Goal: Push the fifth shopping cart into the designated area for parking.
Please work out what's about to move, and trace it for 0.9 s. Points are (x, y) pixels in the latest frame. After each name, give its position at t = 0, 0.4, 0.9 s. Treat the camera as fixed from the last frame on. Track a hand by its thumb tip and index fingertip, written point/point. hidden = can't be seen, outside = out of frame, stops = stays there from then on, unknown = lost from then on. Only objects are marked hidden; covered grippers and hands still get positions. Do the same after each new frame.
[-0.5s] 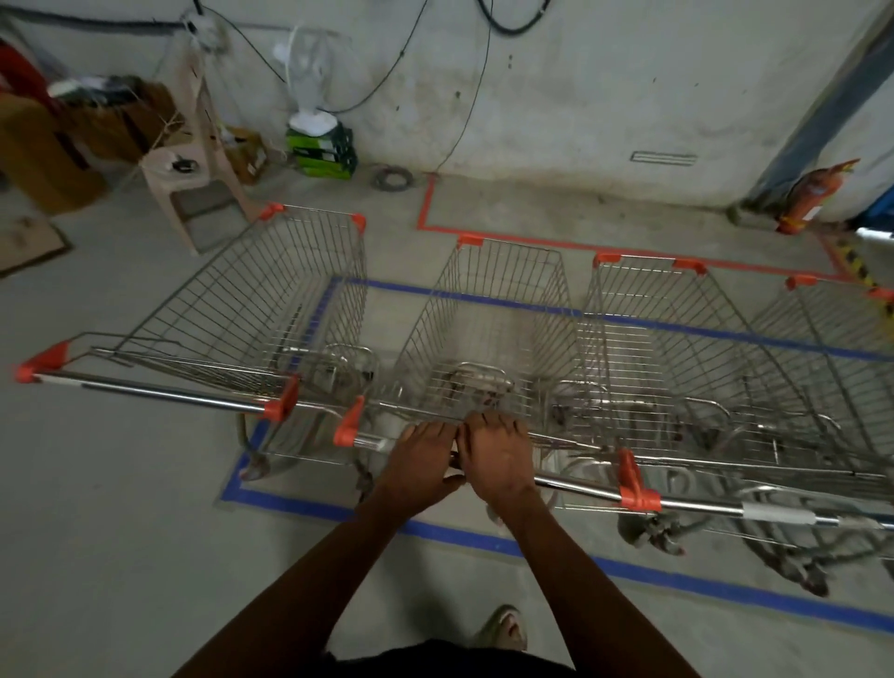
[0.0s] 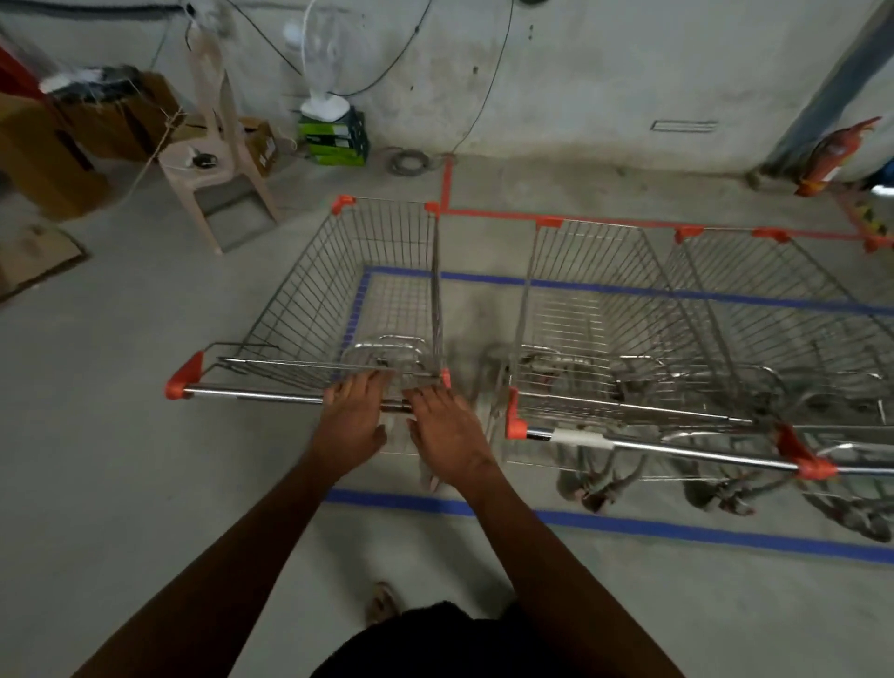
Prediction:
metal shopping cart with orange corners: (356, 315) (351, 316) (388, 321)
left hand: (383, 440)/(385, 381) (375, 420)/(365, 416) (411, 434)/(405, 422)
right hand: (413, 424)/(412, 393) (386, 409)/(413, 401) (424, 423)/(453, 422)

